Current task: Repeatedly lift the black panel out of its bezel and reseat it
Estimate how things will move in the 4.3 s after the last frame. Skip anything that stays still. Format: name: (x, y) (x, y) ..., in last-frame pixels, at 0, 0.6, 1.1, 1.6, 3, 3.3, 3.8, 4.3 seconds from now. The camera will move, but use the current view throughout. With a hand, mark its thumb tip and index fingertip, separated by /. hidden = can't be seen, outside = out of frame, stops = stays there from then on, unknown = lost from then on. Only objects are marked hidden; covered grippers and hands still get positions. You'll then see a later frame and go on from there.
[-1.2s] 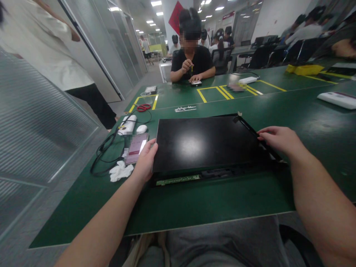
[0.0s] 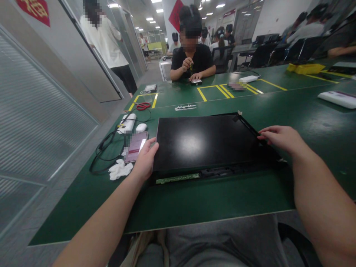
left hand: (161, 144)/(159, 139) (163, 151)/(161, 143) (164, 155)/(163, 148) (165, 155)/(163, 148) (168, 159)/(164, 144) (174, 168)/(171, 149) (174, 169)/(169, 148) (172, 174)/(174, 152)

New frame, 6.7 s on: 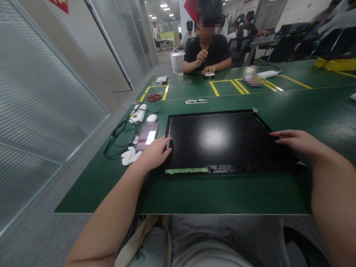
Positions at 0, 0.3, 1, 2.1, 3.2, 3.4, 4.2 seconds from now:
right hand: (275, 140)/(268, 136) (274, 137)/(270, 135) (269, 136)/(264, 131) (267, 135)/(264, 132) unknown

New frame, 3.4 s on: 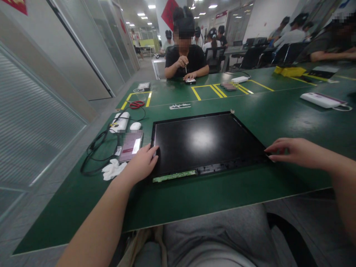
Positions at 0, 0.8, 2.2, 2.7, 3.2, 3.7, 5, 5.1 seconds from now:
right hand: (268, 157)/(265, 154) (275, 154)/(266, 154) (267, 153)/(262, 151) (269, 155)/(268, 158) (275, 160)/(270, 162) (273, 163)/(270, 163) (267, 153)/(269, 157) (267, 153)/(268, 157)

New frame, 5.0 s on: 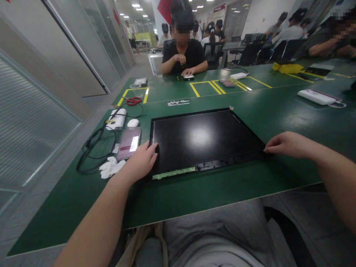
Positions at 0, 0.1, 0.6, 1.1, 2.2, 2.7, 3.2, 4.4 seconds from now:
left hand: (155, 153)/(157, 144) (155, 153)/(157, 144) (155, 152)/(156, 144) (155, 152)/(156, 144) (155, 153)/(155, 144) (155, 153)/(155, 145) (155, 152)/(155, 144) (154, 143)/(150, 136)
right hand: (265, 149)/(267, 153) (265, 149)/(266, 153) (265, 150)/(260, 149) (269, 152)/(268, 154) (266, 151)/(265, 152) (269, 154)/(270, 157) (256, 126)/(252, 125) (248, 132)/(243, 129)

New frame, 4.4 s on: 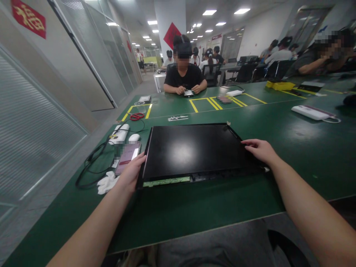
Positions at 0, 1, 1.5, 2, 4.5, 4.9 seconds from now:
black display panel: (196, 149) (195, 147) (198, 140) (208, 142) hidden (252, 120)
left hand: (152, 158)/(149, 150) (160, 159)/(152, 149) (154, 157)/(147, 145) (150, 152)/(158, 154) (164, 173)/(167, 166) (164, 169)/(166, 162)
right hand: (245, 147)/(241, 144) (243, 143)/(240, 140) (255, 136)/(248, 133) (268, 136)/(260, 134) unknown

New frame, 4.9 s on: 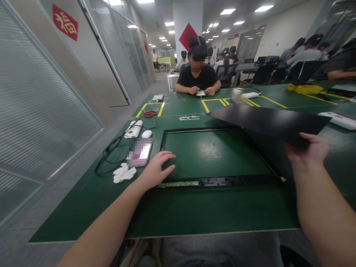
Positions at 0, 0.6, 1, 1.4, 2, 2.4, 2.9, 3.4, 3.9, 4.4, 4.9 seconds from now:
black display panel: (270, 124) (215, 139) (202, 143) (205, 147) (206, 149) (206, 149) (208, 149) (207, 150) stops
left hand: (174, 166)/(176, 159) (160, 151)/(162, 142) (157, 149)/(153, 139) (163, 152)/(158, 144) (167, 154)/(160, 147) (167, 154)/(160, 147) (168, 155)/(160, 147) (170, 157)/(161, 148) stops
right hand: (298, 136)/(307, 133) (269, 139)/(259, 133) (258, 143)/(258, 138) (260, 142)/(261, 137) (263, 145)/(260, 140) (262, 145)/(260, 142) (259, 147)/(256, 146) (257, 147)/(254, 148) (259, 147)/(255, 147) stops

